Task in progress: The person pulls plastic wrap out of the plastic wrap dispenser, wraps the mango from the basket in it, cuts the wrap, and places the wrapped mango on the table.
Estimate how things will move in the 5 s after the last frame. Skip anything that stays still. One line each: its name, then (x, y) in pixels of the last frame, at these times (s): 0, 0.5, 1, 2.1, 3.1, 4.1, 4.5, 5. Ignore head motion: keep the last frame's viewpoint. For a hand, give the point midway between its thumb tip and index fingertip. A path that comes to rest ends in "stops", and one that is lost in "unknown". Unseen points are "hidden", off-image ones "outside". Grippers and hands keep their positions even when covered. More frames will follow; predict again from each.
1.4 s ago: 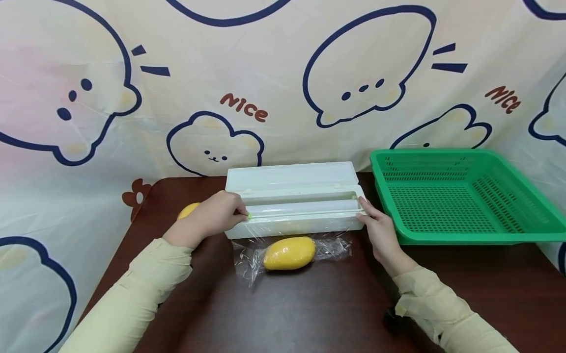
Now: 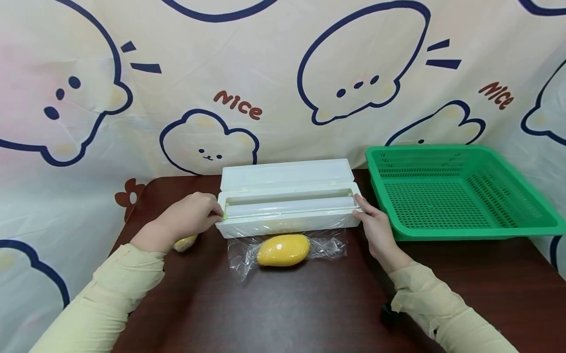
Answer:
left hand: (216, 220) (219, 217) (252, 222) (252, 230) (255, 256) (251, 266) (249, 265) (248, 262)
right hand: (350, 201) (350, 201) (346, 204) (330, 226) (332, 239) (328, 259) (301, 249) (286, 250)

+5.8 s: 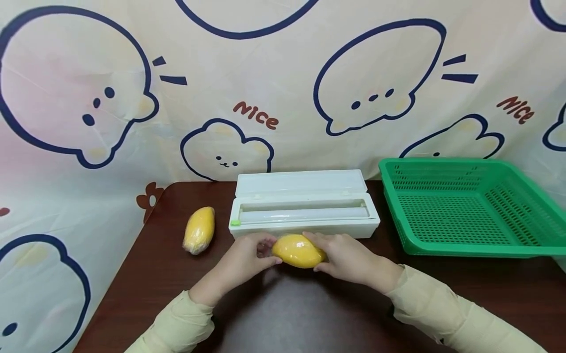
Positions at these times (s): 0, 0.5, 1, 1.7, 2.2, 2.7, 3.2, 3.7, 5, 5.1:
yellow mango: (298, 251) (300, 249) (297, 255) (295, 256) (296, 252) (294, 251) (303, 251) (308, 254) (312, 259) (312, 259)
sheet of clear plastic wrap: (296, 251) (300, 249) (297, 255) (295, 255) (298, 252) (301, 249) (303, 251) (308, 254) (312, 259) (312, 259)
left hand: (276, 253) (282, 241) (281, 237) (282, 239) (281, 236) (278, 233) (287, 232) (293, 234) (302, 244) (302, 244)
right hand: (303, 251) (304, 251) (300, 257) (301, 260) (309, 256) (323, 240) (315, 241) (314, 241) (312, 244) (310, 244)

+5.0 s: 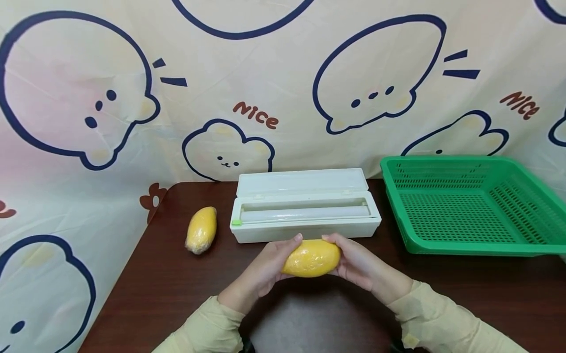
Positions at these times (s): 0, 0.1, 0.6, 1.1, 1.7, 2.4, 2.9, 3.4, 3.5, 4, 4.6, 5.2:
yellow mango: (311, 258) (311, 258) (307, 256) (304, 253) (307, 257) (305, 263) (302, 253) (302, 255) (301, 256) (295, 258) (294, 272) hidden
sheet of clear plastic wrap: (311, 258) (311, 258) (307, 256) (304, 253) (307, 257) (305, 263) (302, 253) (302, 255) (301, 256) (295, 258) (294, 272) hidden
left hand: (302, 243) (301, 243) (298, 240) (292, 235) (299, 241) (293, 246) (287, 239) (289, 237) (288, 238) (290, 257) (292, 275) unknown
right hand: (312, 243) (309, 243) (310, 244) (313, 244) (302, 248) (307, 253) (310, 245) (311, 245) (311, 244) (304, 247) (308, 259) unknown

